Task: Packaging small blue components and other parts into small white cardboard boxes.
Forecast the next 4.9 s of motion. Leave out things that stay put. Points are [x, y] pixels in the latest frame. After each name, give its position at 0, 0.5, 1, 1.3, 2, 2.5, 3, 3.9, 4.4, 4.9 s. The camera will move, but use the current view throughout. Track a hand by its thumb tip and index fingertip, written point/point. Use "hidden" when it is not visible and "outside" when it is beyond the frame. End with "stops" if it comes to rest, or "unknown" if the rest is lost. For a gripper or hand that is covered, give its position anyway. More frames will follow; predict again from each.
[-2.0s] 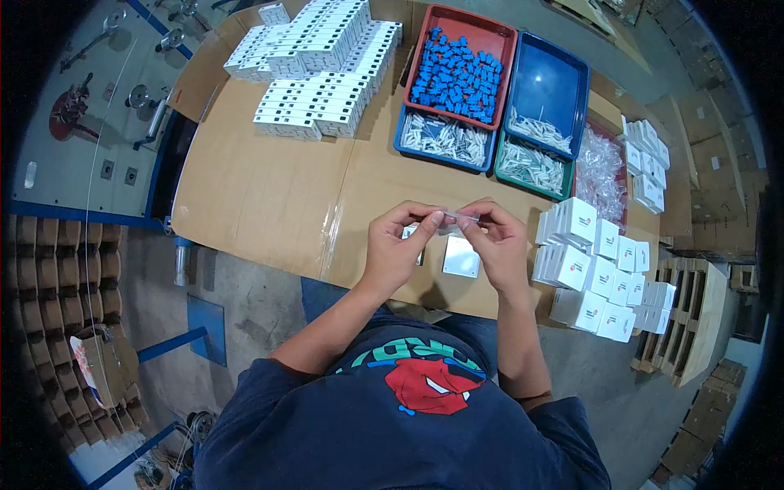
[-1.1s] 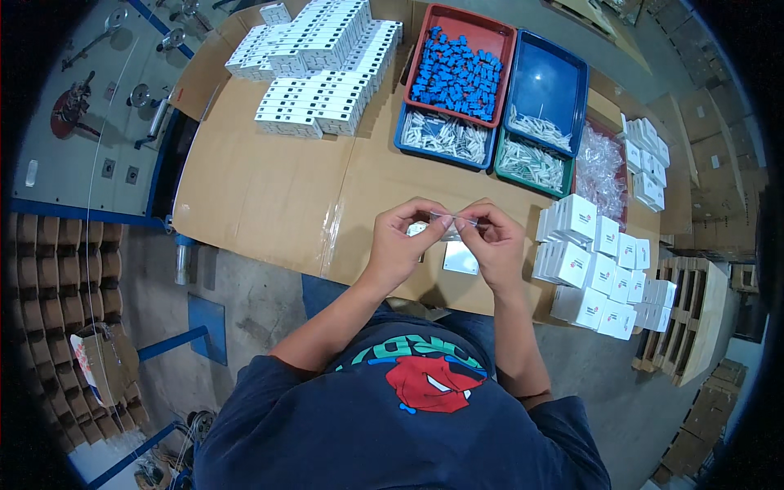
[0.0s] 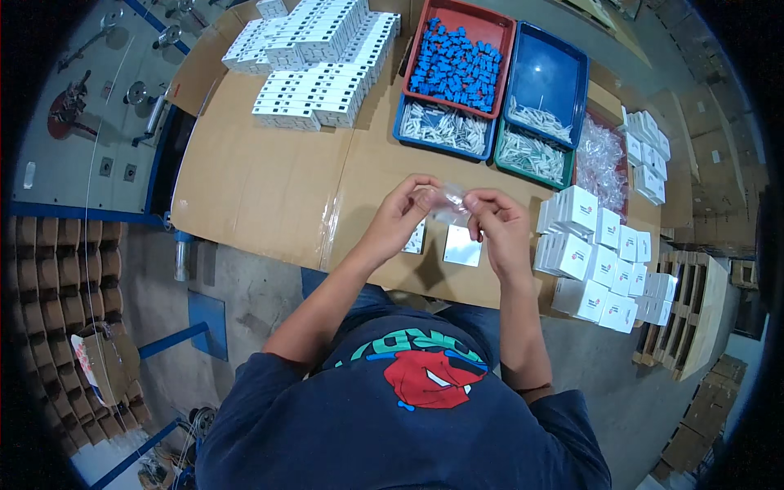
small clear plastic parts bag: [450, 203] [423, 220] [413, 230] [411, 231] [406, 232] [407, 235] stops
white square box base: [413, 238] [413, 238] [413, 238] [413, 238] [386, 221] [386, 224] [390, 227] [390, 230] [392, 231] [397, 232]
left hand: [433, 193]/[437, 188] [410, 221]/[416, 212] [403, 238]/[410, 220] [398, 236]/[403, 223] [396, 236]/[400, 230] [396, 238]/[401, 230] [396, 251]/[401, 236] [397, 249]/[393, 234] [398, 238]/[389, 234] [399, 245]/[392, 238]
right hand: [467, 204]/[461, 199] [443, 228]/[437, 210] [432, 232]/[424, 223] [424, 232]/[419, 224] [417, 235]/[419, 232] [414, 246]/[418, 243] [415, 258]/[414, 249] [414, 251]/[417, 247] [415, 246]/[418, 242] [416, 244]/[420, 239]

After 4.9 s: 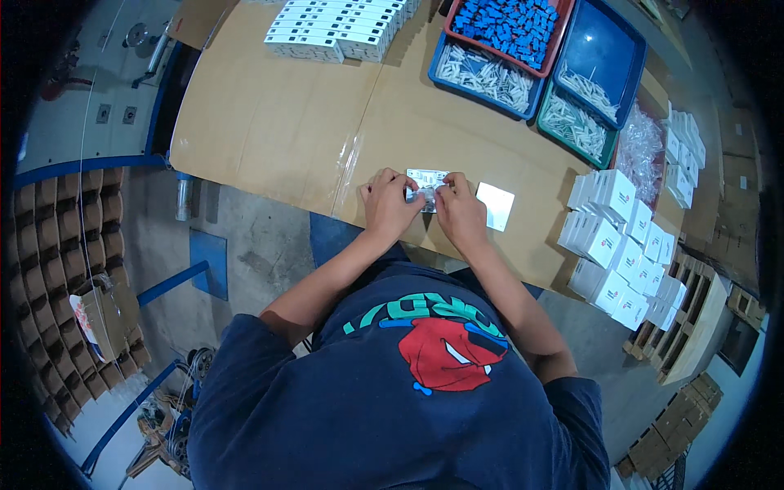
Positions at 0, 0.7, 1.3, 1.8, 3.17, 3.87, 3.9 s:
small clear plastic parts bag: [426, 194] [428, 193] [427, 195] [430, 196] [431, 194] [446, 181] [446, 181]
white square box base: [426, 190] [428, 189] [430, 193] [430, 193] [431, 194] [447, 177] [447, 177]
left hand: [420, 198]/[412, 190] [421, 196]/[413, 189] [419, 192]/[412, 189] [422, 194]/[416, 186] [422, 221]/[412, 168] [435, 202]/[422, 147] [435, 202]/[422, 147]
right hand: [439, 200]/[443, 194] [441, 198]/[442, 191] [442, 198]/[436, 193] [444, 196]/[446, 193] [450, 204]/[452, 187] [501, 170]/[501, 162] [506, 167]/[506, 159]

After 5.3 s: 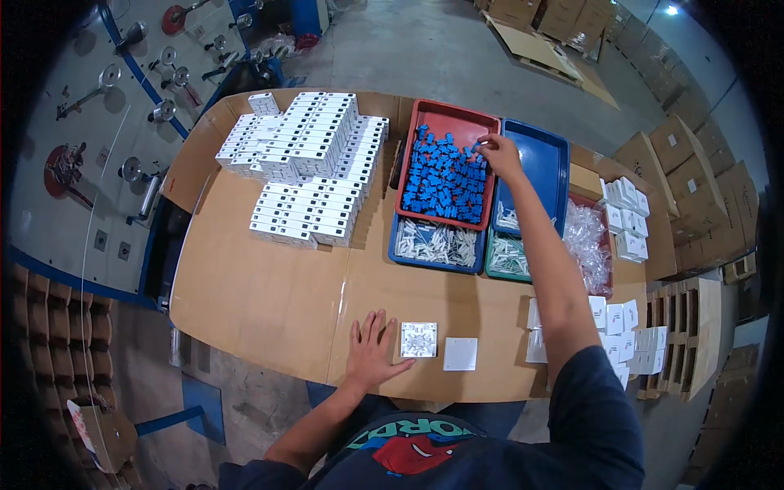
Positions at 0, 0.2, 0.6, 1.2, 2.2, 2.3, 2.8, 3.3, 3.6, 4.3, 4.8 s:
white square box lid with logo: [461, 354] [461, 354] [461, 354] [461, 354] [461, 354] [461, 354] [461, 354] [461, 354] [461, 354] [460, 349] [478, 344]
small blue connector: [477, 147] [465, 180] [433, 282] [426, 307] [410, 325] [410, 326] [409, 326] [408, 325] [410, 325] [409, 322] [398, 319]
right hand: [479, 149]/[480, 140] [466, 185]/[462, 174] [446, 280]/[434, 272] [433, 308]/[425, 298] [414, 334]/[410, 319] [415, 333]/[411, 318] [414, 333]/[410, 318] [413, 332]/[410, 318] [415, 331]/[411, 318] [466, 348]/[482, 341] [488, 334]/[493, 328]

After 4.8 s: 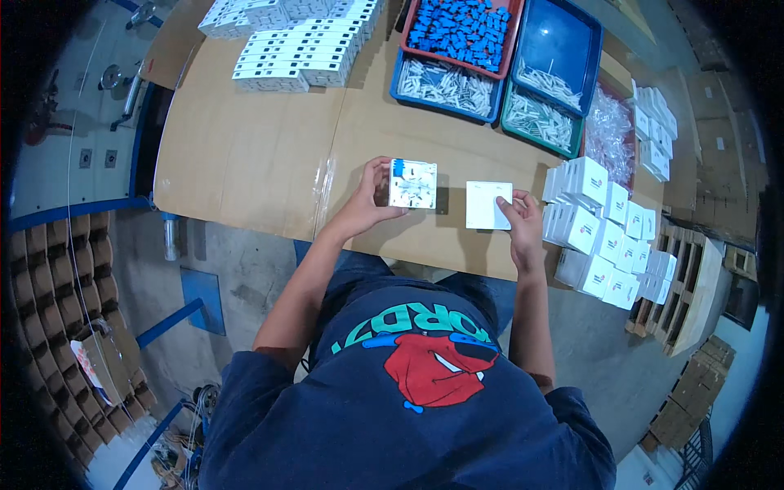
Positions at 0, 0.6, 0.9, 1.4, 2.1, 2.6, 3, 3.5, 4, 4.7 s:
small clear plastic parts bag: [413, 187] [420, 190] [427, 193] [430, 198] hidden hidden hidden hidden hidden hidden
white square box base: [413, 184] [421, 186] [428, 189] [431, 194] [424, 190] [423, 190] [425, 191] [435, 193] stops
white square box lid with logo: [489, 205] [500, 185] [522, 180] [528, 182] [440, 193] [435, 195] [439, 193] [439, 195] [440, 195] [440, 202]
small blue connector: [398, 168] [403, 165] [413, 166] [417, 168] [427, 167] [427, 165] hidden hidden hidden hidden
left hand: [409, 214]/[396, 163] [388, 164]/[421, 153] [398, 166]/[433, 154] [401, 166]/[441, 159] [411, 173]/[446, 171] [413, 171]/[447, 172] [415, 172]/[448, 175] [415, 174]/[449, 174] [415, 174]/[449, 175] [434, 206]/[438, 189]
right hand: [500, 199]/[505, 193] [538, 195]/[509, 171] [556, 180]/[517, 153] [561, 173]/[514, 149] [430, 221]/[449, 156] [427, 224]/[443, 157] unknown

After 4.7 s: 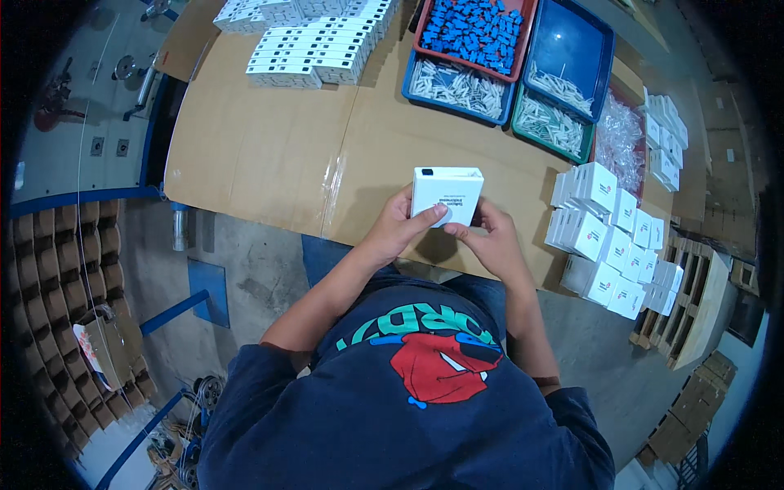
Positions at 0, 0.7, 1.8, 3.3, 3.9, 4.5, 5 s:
white square box base: [447, 192] [455, 205] [465, 216] [482, 184] [438, 161] [339, 87] [336, 81]
white square box lid with logo: [446, 201] [454, 219] [467, 229] [494, 174] [441, 152] [340, 78] [336, 73]
left hand: [441, 206]/[445, 189] [445, 231]/[452, 197] [454, 238]/[456, 202] [422, 196]/[442, 181] [348, 180]/[337, 164] [355, 180]/[342, 164] [355, 181]/[343, 165]
right hand: [445, 228]/[458, 193] [462, 231]/[466, 192] [465, 237]/[469, 208] [476, 202]/[486, 182] [450, 177]/[456, 157] [358, 99]/[368, 88] [354, 92]/[370, 84]

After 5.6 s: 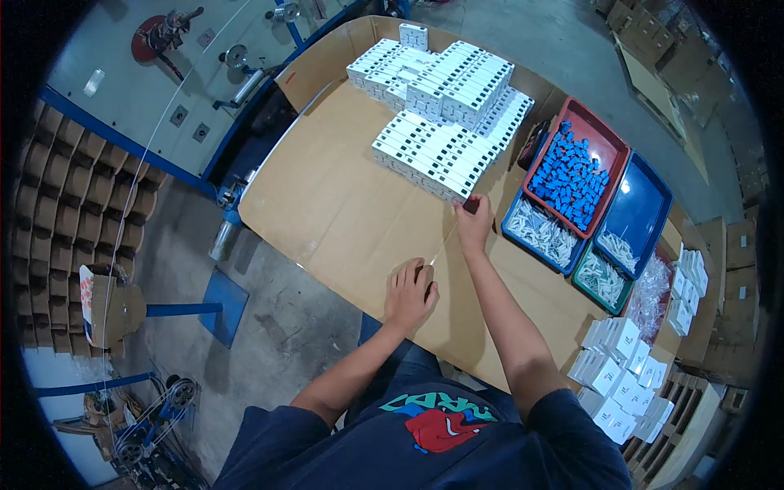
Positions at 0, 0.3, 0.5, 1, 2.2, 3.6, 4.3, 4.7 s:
left hand: [434, 286]/[428, 267] [434, 286]/[429, 268] [433, 286]/[428, 268] [432, 282]/[427, 265] [450, 386]/[453, 376] [439, 387]/[427, 380] [448, 378]/[447, 365] [455, 399]/[464, 386]
right hand: [454, 201]/[471, 200] [457, 203]/[471, 200] [466, 222]/[475, 217] [505, 320]/[504, 315] [498, 322]/[502, 315] [428, 479]/[430, 472] [579, 411]/[587, 405] [587, 374]/[606, 353]

